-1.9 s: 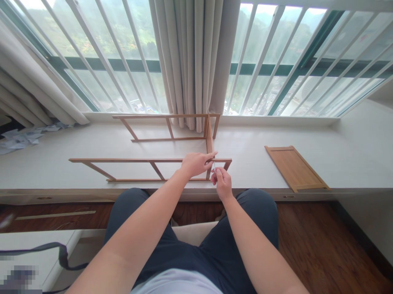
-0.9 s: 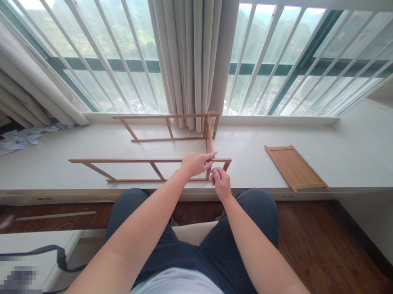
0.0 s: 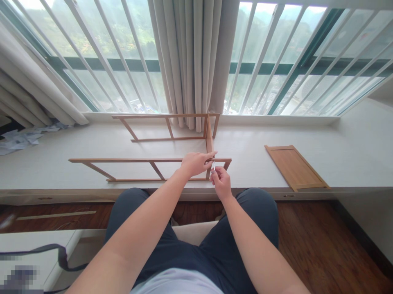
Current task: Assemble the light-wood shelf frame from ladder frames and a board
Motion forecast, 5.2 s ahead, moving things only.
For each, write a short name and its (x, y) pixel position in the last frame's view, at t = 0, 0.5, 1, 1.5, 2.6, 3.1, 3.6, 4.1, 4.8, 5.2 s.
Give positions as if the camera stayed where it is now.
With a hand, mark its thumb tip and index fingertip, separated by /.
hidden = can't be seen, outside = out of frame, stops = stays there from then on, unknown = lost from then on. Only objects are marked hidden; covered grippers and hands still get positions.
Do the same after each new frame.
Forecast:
right hand: (213, 171)/(212, 172) (213, 170)/(212, 173) (211, 171)/(213, 179) (211, 171)/(213, 180) (213, 170)/(218, 177) (214, 171)/(217, 173) (214, 171)/(216, 174) stops

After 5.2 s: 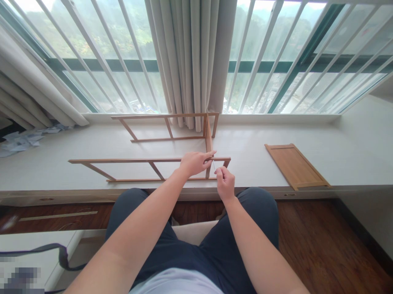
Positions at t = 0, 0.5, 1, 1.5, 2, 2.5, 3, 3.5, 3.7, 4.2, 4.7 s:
right hand: (219, 169)/(216, 176) (219, 170)/(216, 176) (219, 170)/(215, 176) (219, 170)/(215, 176) (217, 171)/(214, 176) (216, 171)/(213, 175) (215, 171)/(212, 176) (212, 171)/(213, 177) (212, 171)/(212, 177) (211, 173)/(206, 173) (209, 174)/(205, 171)

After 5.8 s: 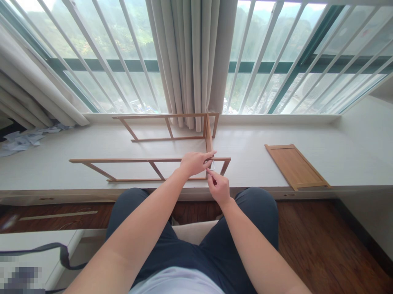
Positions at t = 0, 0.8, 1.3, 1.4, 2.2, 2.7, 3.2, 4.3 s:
right hand: (210, 176)/(205, 169) (210, 176)/(205, 169) (211, 176)/(206, 168) (211, 176)/(206, 167) (211, 176)/(207, 165) (212, 176)/(209, 164) (213, 176)/(211, 163) (217, 174)/(214, 163)

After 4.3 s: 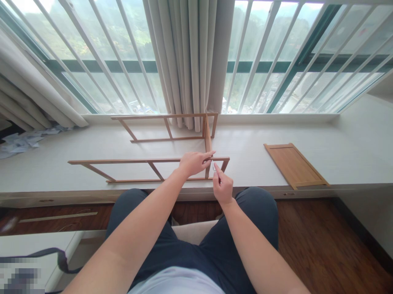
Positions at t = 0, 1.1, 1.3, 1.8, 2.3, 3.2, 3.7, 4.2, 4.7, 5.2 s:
right hand: (216, 173)/(213, 163) (215, 173)/(212, 166) (214, 174)/(212, 165) (213, 174)/(211, 166) (212, 175)/(211, 166) (210, 176)/(209, 166) (209, 176)/(208, 167) (208, 177)/(207, 167) stops

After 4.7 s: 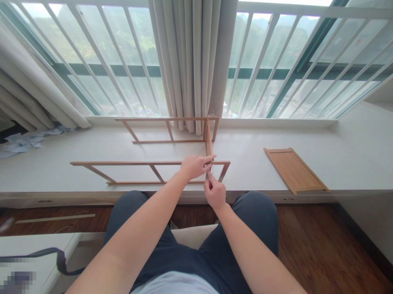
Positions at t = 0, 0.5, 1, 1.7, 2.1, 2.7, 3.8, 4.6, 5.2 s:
right hand: (208, 180)/(207, 171) (207, 181)/(206, 172) (207, 181)/(207, 170) (207, 181)/(207, 169) (207, 181)/(208, 169) (206, 181)/(209, 168) (211, 174)/(211, 182) (208, 178)/(206, 170) (204, 181)/(206, 168)

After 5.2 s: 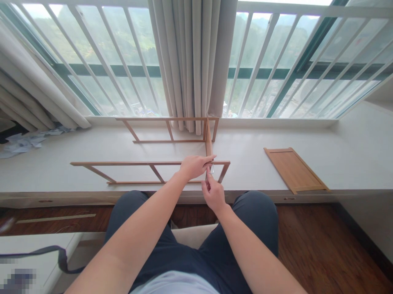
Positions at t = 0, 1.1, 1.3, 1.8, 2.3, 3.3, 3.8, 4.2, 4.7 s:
right hand: (204, 181)/(206, 168) (205, 182)/(210, 166) (205, 182)/(211, 166) (207, 181)/(212, 165) (221, 176)/(226, 162) (215, 173)/(212, 176) (214, 172)/(209, 175) (213, 172)/(207, 177) (212, 172)/(205, 177)

